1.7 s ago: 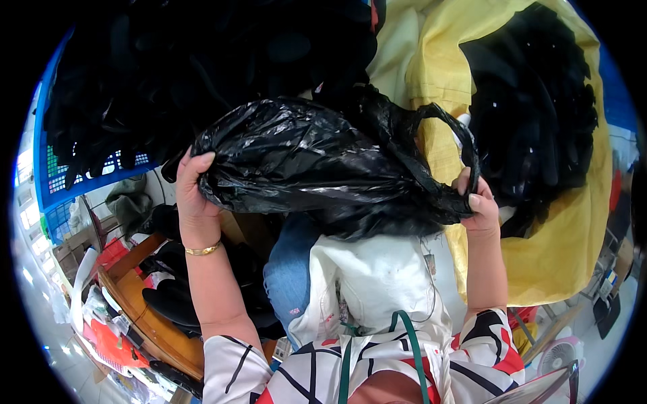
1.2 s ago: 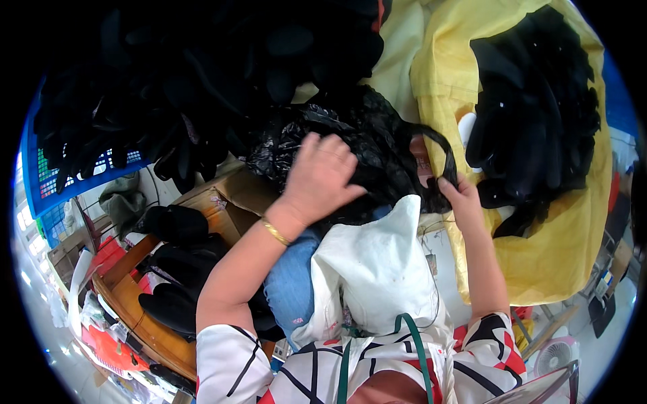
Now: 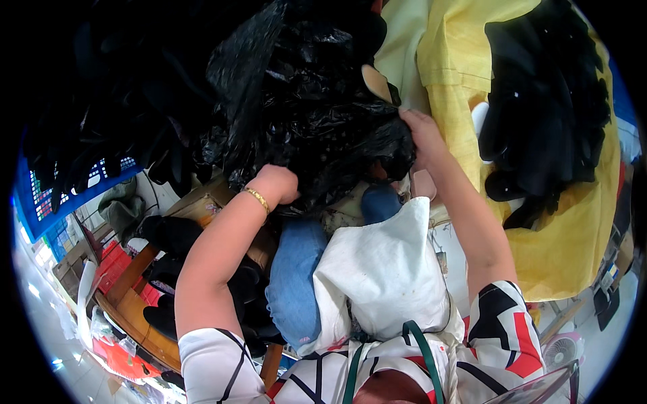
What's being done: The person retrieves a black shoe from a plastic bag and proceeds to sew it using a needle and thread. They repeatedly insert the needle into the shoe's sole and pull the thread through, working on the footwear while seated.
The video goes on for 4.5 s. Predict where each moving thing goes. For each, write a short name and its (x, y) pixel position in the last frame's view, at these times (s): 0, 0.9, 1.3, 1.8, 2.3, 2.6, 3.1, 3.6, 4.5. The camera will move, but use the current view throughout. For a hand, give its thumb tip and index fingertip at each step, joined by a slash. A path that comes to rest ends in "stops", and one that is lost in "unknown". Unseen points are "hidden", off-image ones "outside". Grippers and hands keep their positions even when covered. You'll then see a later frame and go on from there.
black plastic bag: (308, 116) (325, 117) (329, 123) (326, 118) (329, 125) (333, 125) (332, 120) (305, 157) (305, 157)
bunch of black fabric bows: hidden hidden hidden hidden hidden (382, 141) (395, 141) (452, 241) (367, 363)
left hand: (303, 193)/(284, 191) (316, 193)/(324, 183) (320, 208)/(323, 208) (316, 153)/(319, 141) (317, 179)/(315, 174) (316, 190)/(318, 186) (332, 176)/(333, 174) (332, 237)/(314, 239) (284, 329)/(263, 335)
right hand: (397, 109)/(388, 114) (364, 158)/(360, 150) (362, 90)/(366, 86) (352, 159)/(345, 144) (373, 166)/(365, 165) (386, 150)/(379, 137) (389, 151)/(385, 134) (450, 261)/(437, 205) (391, 361)/(397, 346)

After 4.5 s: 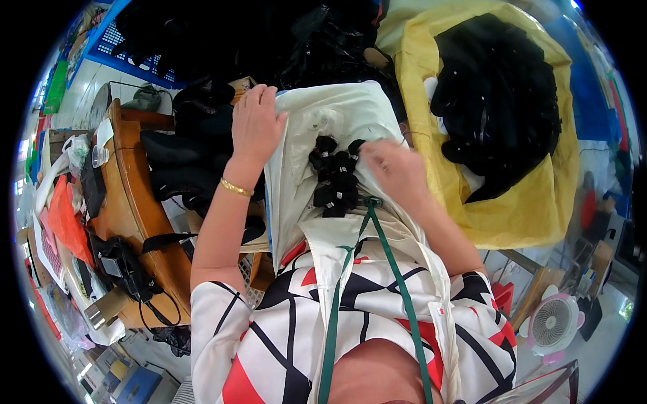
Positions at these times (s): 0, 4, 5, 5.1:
black bow with rhinestone: hidden (316, 185) (344, 211) (345, 212)
needle with black thread: hidden (544, 257) (356, 207) (355, 208)
left hand: (281, 110)/(274, 89) (317, 182)/(317, 174) (339, 217)/(340, 205) (340, 217)/(343, 206)
right hand: (361, 159)/(366, 149) (601, 285)/(609, 262) (372, 210)/(364, 204) (371, 211)/(364, 206)

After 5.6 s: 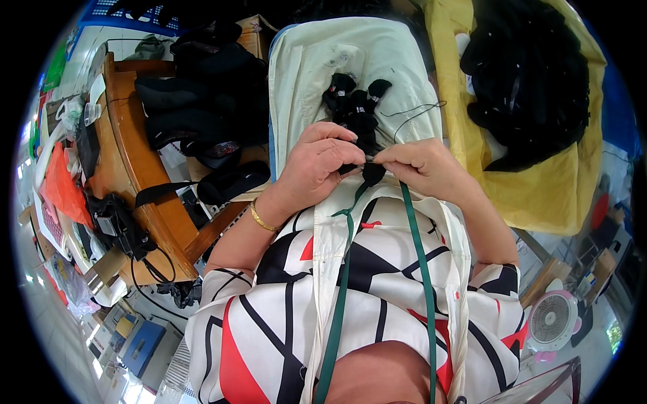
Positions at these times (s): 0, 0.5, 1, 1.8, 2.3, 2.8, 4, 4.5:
black bow with rhinestone: (363, 167) (361, 174) (365, 175) (362, 145) (347, 126) hidden hidden hidden
needle with black thread: (371, 161) (367, 165) (372, 162) (382, 138) (526, 106) (384, 104) (387, 100) (364, 109)
black flat shoe: hidden hidden hidden hidden hidden (176, 116) (312, 137) (333, 109)
left hand: (354, 167)/(359, 159) (358, 180)/(359, 167) (360, 185)/(362, 171) (366, 157)/(363, 150) (352, 135)/(347, 130) (214, 108)/(206, 119) (313, 139)/(298, 151) (355, 104)/(357, 99)
right hand: (389, 166)/(380, 160) (379, 171)/(372, 167) (375, 172)/(369, 156) (393, 128)/(392, 135) (541, 113)/(544, 106) (386, 109)/(387, 109) (394, 101)/(381, 107) (365, 126)/(364, 116)

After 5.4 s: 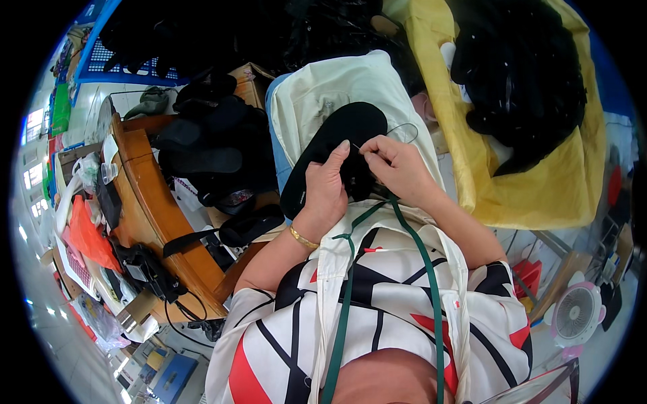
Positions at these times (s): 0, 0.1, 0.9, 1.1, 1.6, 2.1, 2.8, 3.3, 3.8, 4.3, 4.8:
black bow with rhinestone: hidden hidden hidden hidden hidden (355, 167) (345, 176) (349, 161) (350, 161) (363, 170) (367, 165)
needle with black thread: (357, 147) (357, 148) (357, 148) (344, 139) (366, 110) (518, 106) (478, 108) (358, 163) (357, 162) (367, 164) (369, 168)
black flat shoe: (332, 151) (332, 152) (331, 154) (326, 157) (321, 156) (343, 136) (345, 136) (337, 129) stops
left hand: (346, 146)/(346, 135) (346, 145)/(347, 135) (345, 147)/(350, 142) (350, 152)/(356, 144) (365, 159)/(364, 158) (361, 158)/(354, 149) (347, 162)/(344, 159) (338, 155)/(345, 155) (339, 156)/(346, 156) (356, 167)/(352, 161) (365, 168)/(361, 164)
right hand: (370, 157)/(367, 155) (370, 156)/(368, 156) (364, 155)/(365, 150) (358, 147)/(359, 142) (372, 107)/(374, 109) (534, 103)/(531, 107) (482, 113)/(480, 109) (371, 170)/(366, 162) (372, 169)/(366, 161) (372, 169)/(373, 170) (374, 168)/(369, 151)

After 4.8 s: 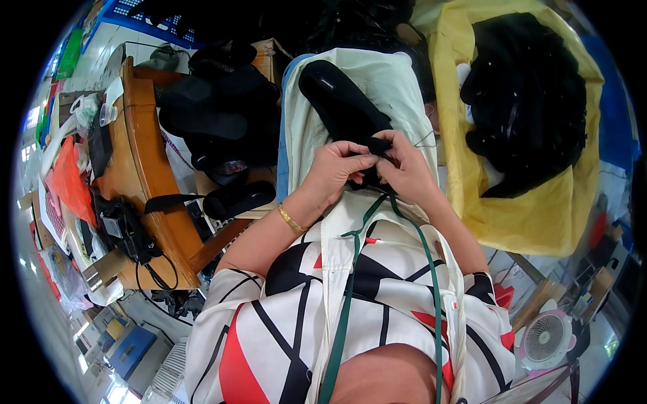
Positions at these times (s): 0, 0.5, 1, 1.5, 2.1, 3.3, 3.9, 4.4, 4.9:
black bow with rhinestone: (372, 154) (372, 151) (353, 155) (348, 174) (343, 175) (343, 171) (343, 173) (350, 180) (340, 165)
needle with black thread: (373, 158) (366, 153) (360, 150) (408, 149) (458, 127) (349, 164) (349, 165) (341, 163) (333, 161)
left hand: (370, 156)/(366, 152) (370, 157)/(371, 152) (355, 162)/(355, 154) (350, 179)/(352, 170) (341, 179)/(344, 169) (342, 182)/(343, 174) (342, 182)/(343, 174) (342, 186)/(347, 175) (337, 186)/(347, 173)
right hand: (379, 158)/(377, 141) (384, 143)/(374, 132) (371, 149)/(369, 145) (414, 133)/(405, 143) (460, 134)/(460, 122) (358, 163)/(356, 161) (361, 163)/(356, 161) (348, 159)/(349, 153) (340, 163)/(338, 157)

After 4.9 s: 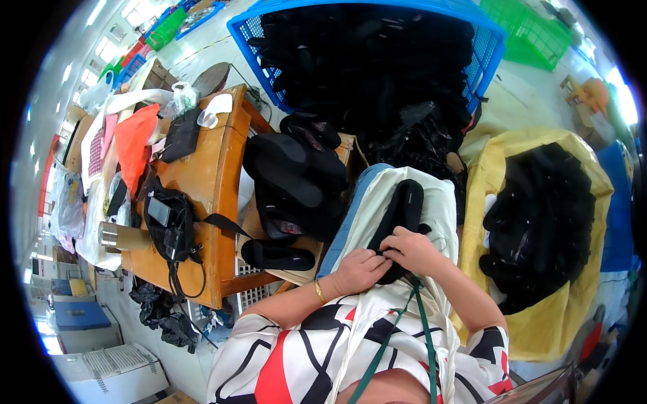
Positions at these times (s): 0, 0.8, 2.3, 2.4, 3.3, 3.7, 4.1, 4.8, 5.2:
needle with black thread: (382, 251) (445, 216) (392, 261) (392, 261) (385, 252) (384, 251) (391, 220) (398, 233) (391, 236)
right hand: (387, 254)/(386, 250) (467, 191)/(464, 198) (402, 268)/(398, 263) (402, 268)/(398, 263) (389, 254)/(391, 249) (389, 249)/(392, 252) (390, 212)/(391, 225) (405, 251)/(400, 244) (396, 253)/(397, 251)

